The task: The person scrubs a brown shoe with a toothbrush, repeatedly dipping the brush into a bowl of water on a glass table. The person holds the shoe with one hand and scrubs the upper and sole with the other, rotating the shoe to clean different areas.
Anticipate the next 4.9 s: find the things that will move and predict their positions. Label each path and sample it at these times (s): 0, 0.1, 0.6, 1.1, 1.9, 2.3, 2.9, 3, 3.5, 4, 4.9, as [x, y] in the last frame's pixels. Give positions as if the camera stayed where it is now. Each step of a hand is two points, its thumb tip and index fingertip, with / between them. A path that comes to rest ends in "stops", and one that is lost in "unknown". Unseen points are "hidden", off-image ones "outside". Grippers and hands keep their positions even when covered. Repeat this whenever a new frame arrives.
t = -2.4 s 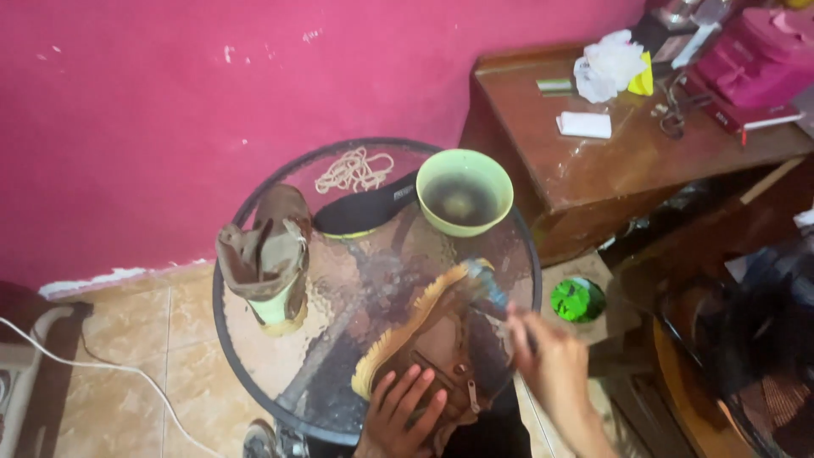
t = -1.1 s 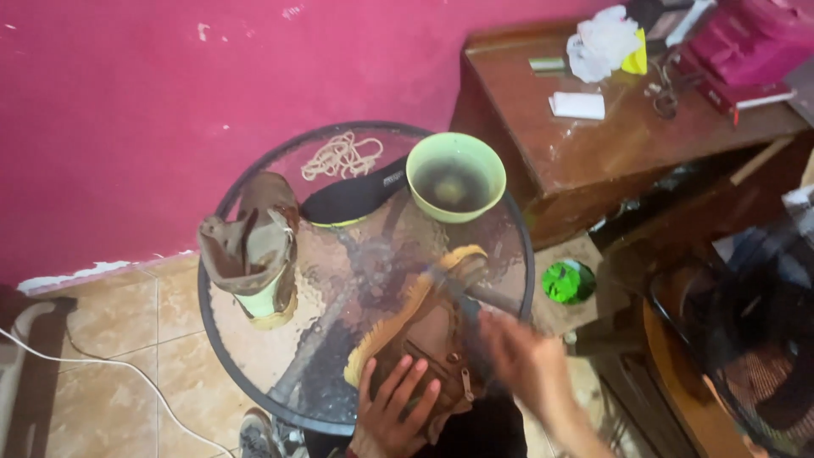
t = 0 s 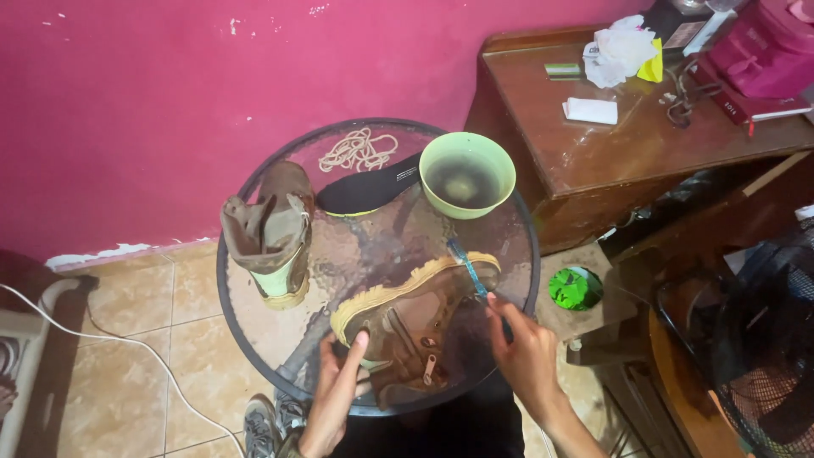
brown boot with tan sole: [410, 323] [413, 325] [408, 321] [410, 320] [416, 315] [412, 317] [410, 310] [411, 306] [404, 303] [407, 306] [401, 302]
blue toothbrush: [473, 276] [493, 278] [465, 301] [501, 277] [502, 273] [456, 304] [492, 284] [481, 290] [469, 289] [459, 296] [478, 284]
left hand: [362, 335]/[346, 327] [373, 332]/[333, 326] [379, 344]/[353, 336] [374, 332]/[361, 320] [375, 332]/[361, 324] [374, 333]/[361, 322] [369, 323]/[366, 316] [369, 319]/[367, 313] [364, 317]/[368, 308] [367, 315]/[369, 310] [360, 312]/[371, 312]
right hand: [493, 314]/[490, 301] [506, 309]/[506, 297] [488, 331]/[487, 329] [506, 299]/[504, 296] [511, 301]/[511, 295] [476, 340]/[475, 341] [502, 310]/[502, 307] [489, 319]/[487, 314] [491, 323]/[485, 304] [481, 316]/[477, 310] [494, 318]/[491, 306]

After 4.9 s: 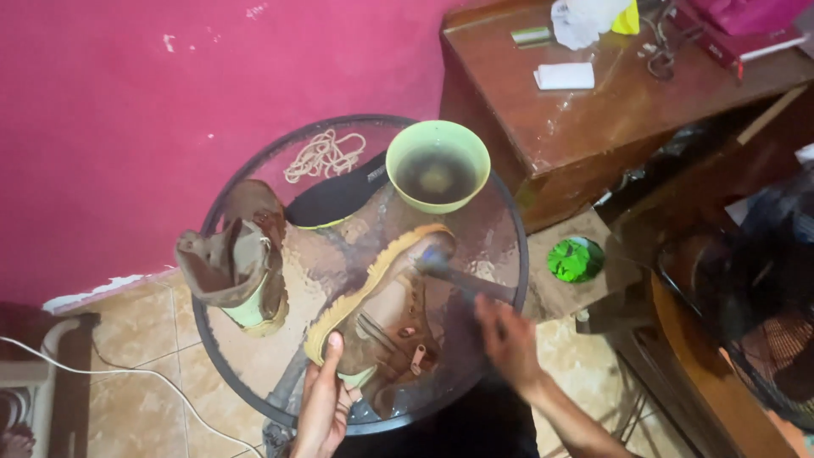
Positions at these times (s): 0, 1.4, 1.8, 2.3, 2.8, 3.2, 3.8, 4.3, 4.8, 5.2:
brown boot with tan sole: [380, 316] [391, 326] [391, 331] stops
blue toothbrush: [463, 282] [412, 321] [436, 272] [417, 287] [440, 278] [410, 324] [410, 324] [433, 320] [426, 321] [450, 288]
left hand: [336, 335]/[352, 330] [350, 352]/[337, 338] stops
right hand: [483, 316]/[479, 304] [442, 349]/[441, 349] [457, 300]/[457, 291] [441, 314]/[437, 312] [466, 310]/[460, 297] [440, 355]/[440, 356] [445, 353]/[428, 340] [467, 354]/[453, 339] [459, 353]/[448, 340] [476, 315]/[468, 303]

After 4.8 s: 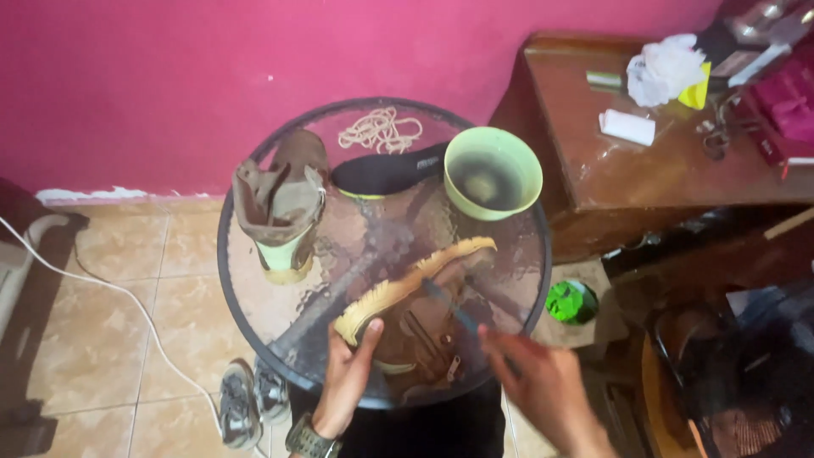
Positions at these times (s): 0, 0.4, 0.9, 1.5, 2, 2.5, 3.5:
blue toothbrush: [460, 314] [490, 290] [495, 283] [481, 293] [478, 300] [466, 307] [497, 286]
right hand: [485, 353]/[479, 337] [508, 322]/[504, 308] [513, 315]/[510, 311] [500, 333]/[497, 314] [501, 333]/[494, 316] [483, 335]/[481, 342] [508, 317]/[508, 320]

